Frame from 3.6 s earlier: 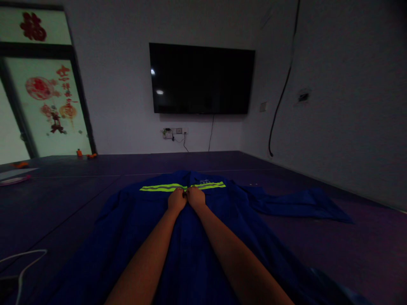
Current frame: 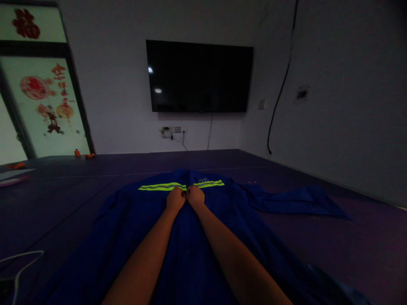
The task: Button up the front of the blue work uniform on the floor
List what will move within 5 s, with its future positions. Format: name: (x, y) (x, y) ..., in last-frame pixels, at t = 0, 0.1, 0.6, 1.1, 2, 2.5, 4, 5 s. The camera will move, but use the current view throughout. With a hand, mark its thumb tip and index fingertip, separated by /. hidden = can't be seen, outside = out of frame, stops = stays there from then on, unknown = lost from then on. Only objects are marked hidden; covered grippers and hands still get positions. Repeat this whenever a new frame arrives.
blue work uniform with reflective stripes: (186, 224) (187, 224) (187, 224) (186, 224) (186, 224) (186, 224) (184, 230) (183, 233)
left hand: (183, 194)/(182, 197) (183, 194)/(183, 197) (183, 194)/(183, 197) (184, 194)/(185, 195) (180, 194)/(185, 194) (183, 189)/(183, 194) (181, 205)/(180, 213) (178, 209)/(181, 210)
right hand: (189, 192)/(188, 193) (189, 192)/(188, 193) (189, 192)/(188, 194) (188, 192)/(188, 194) (189, 193)/(188, 194) (191, 188)/(188, 190) (187, 210)/(183, 212) (185, 209)/(182, 211)

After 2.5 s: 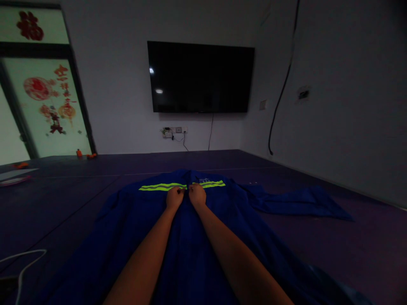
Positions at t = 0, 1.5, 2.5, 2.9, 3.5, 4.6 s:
blue work uniform with reflective stripes: (187, 225) (185, 231) stops
left hand: (184, 189)/(183, 194) (182, 205)/(181, 213) stops
right hand: (191, 189)/(189, 190) (188, 211)/(183, 212) (186, 209)/(183, 211) (184, 208)/(182, 210) (183, 209)/(184, 209) (185, 208)/(186, 210)

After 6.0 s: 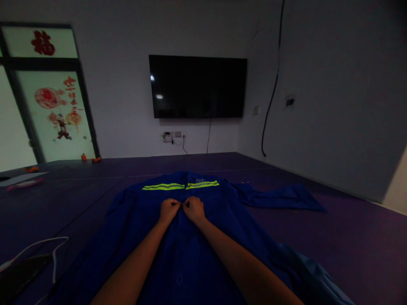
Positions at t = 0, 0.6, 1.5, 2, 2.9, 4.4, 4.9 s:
left hand: (180, 203)/(181, 206) (178, 204)/(184, 205) (180, 203)/(184, 205) (184, 200)/(184, 206) (185, 200)/(182, 208) (177, 194)/(182, 208) (176, 194)/(181, 208)

